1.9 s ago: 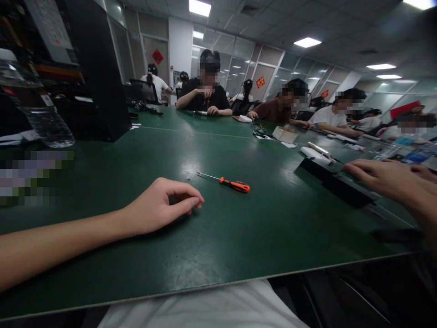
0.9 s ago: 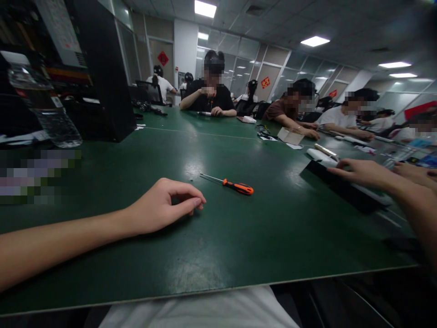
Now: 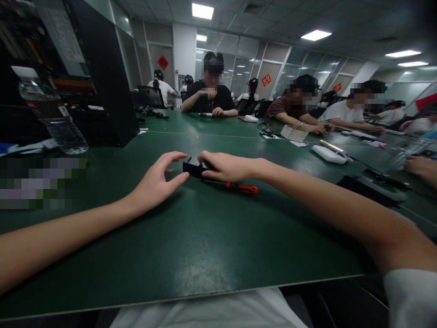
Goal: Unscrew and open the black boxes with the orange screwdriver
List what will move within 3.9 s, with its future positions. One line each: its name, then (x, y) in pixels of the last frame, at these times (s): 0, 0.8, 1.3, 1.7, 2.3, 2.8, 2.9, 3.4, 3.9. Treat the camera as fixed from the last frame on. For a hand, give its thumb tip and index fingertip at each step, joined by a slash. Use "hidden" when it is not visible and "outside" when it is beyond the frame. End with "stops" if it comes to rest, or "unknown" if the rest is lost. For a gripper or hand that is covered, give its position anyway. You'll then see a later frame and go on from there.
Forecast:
orange and black screwdriver: (239, 187) (258, 150) (227, 146) (226, 145) (225, 152) (224, 155) (224, 154) (214, 162) (214, 162)
black box: (197, 170) (203, 204) stops
left hand: (189, 174)/(190, 157) (209, 207)/(213, 192) (209, 208)/(210, 191) (209, 208)/(210, 192) (206, 213)/(210, 190) (204, 213)/(204, 196) stops
right hand: (204, 176)/(198, 166) (260, 156)/(252, 147) (224, 150)/(222, 144) (224, 147)/(221, 142) (228, 161)/(220, 155) (226, 158)/(204, 153) (226, 161)/(209, 154) (213, 169)/(210, 171) (210, 170)/(207, 170)

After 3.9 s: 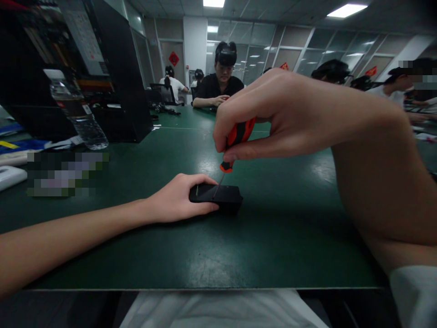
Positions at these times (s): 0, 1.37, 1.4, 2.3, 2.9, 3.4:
orange and black screwdriver: (231, 153) (224, 157) (224, 157) (227, 171) (220, 186) (212, 169)
left hand: (220, 208)/(219, 191) (214, 193)/(223, 198) (214, 193)/(223, 198) (225, 213)/(225, 196) (229, 212)/(224, 195) (220, 195)/(226, 194)
right hand: (228, 161)/(223, 162) (223, 165)/(196, 159) (223, 168)/(196, 159) (224, 177)/(236, 171) (217, 181)/(238, 182) (208, 170)/(198, 180)

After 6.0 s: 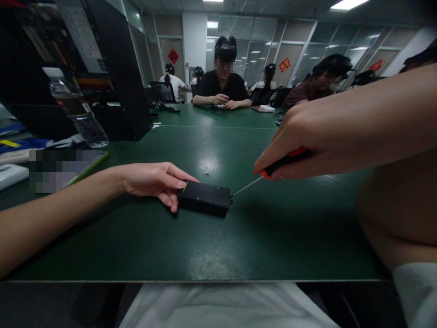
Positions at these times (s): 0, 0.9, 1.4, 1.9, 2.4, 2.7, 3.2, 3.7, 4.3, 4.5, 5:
orange and black screwdriver: hidden (273, 192) (259, 199) (253, 192) (245, 185) (241, 182) (237, 181) (235, 179) (236, 182) (246, 181) (244, 184)
flat black box lid: (207, 194) (207, 193) (207, 191) (207, 190) (214, 190) (215, 190) stops
left hand: (184, 188)/(202, 185) (184, 188)/(202, 185) (184, 187)/(203, 184) (185, 187)/(203, 184) (192, 188)/(209, 182) (193, 188)/(209, 182) (194, 188)/(210, 182) (194, 187)/(209, 183) (202, 200)/(212, 181) stops

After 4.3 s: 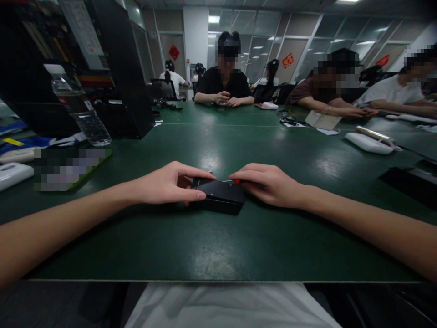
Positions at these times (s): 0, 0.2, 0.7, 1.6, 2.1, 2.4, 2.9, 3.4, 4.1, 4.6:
orange and black screwdriver: (242, 181) (251, 180) (250, 184) hidden hidden hidden hidden (243, 181) stops
black box: (218, 200) (219, 202) (217, 201) (217, 198) (216, 197) (217, 197) (217, 197) (216, 195) (339, 119) hidden
flat black box lid: (221, 190) (221, 190) (224, 190) (221, 183) (223, 175) (223, 175) (222, 175) (216, 164) (216, 157) (237, 195)
left hand: (207, 199)/(217, 180) (209, 194)/(216, 180) (208, 196)/(216, 180) (211, 182)/(213, 186) (212, 178)/(202, 189) (208, 176)/(198, 189) (208, 178)/(195, 192) (204, 168)/(203, 175) (204, 161)/(202, 171) (225, 185)/(223, 192)
right hand: (246, 185)/(230, 180) (253, 186)/(239, 180) (248, 193)/(237, 182) (245, 184)/(244, 195) (244, 187)/(252, 196) (244, 188)/(249, 196) (243, 187)/(247, 196) (230, 208)/(229, 181) (345, 122)/(352, 116) unknown

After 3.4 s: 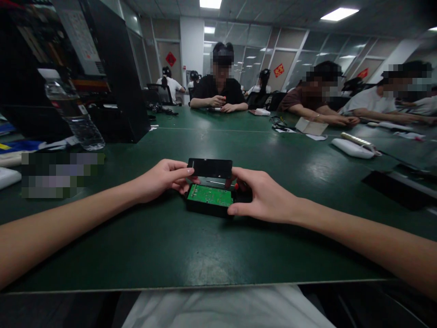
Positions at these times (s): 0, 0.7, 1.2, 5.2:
orange and black screwdriver: (236, 186) (236, 186) (236, 186) (236, 234)
black box: (210, 200) (325, 128) hidden (350, 163)
flat black box lid: (210, 169) (210, 162) (230, 199) hidden
left hand: (198, 173)/(197, 179) (198, 166)/(197, 175) (218, 190)/(217, 197) (218, 230)/(234, 224)
right hand: (223, 212)/(223, 186) (329, 130)/(336, 125) unknown

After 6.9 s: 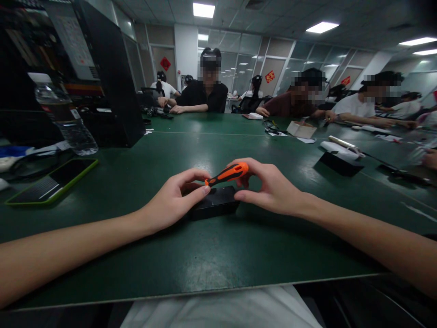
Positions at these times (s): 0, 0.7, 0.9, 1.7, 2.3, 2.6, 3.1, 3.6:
orange and black screwdriver: (220, 178) (236, 158) (235, 160) (232, 166) (236, 167) (236, 159) (247, 150) (244, 152)
left hand: (213, 188)/(213, 183) (214, 211)/(220, 193) stops
right hand: (230, 199)/(223, 175) (224, 147)/(242, 155) (221, 150)/(238, 156) (220, 160)/(227, 163) (239, 177)/(227, 177) (230, 172)/(223, 163) (241, 157)/(234, 149) (243, 159)/(229, 153)

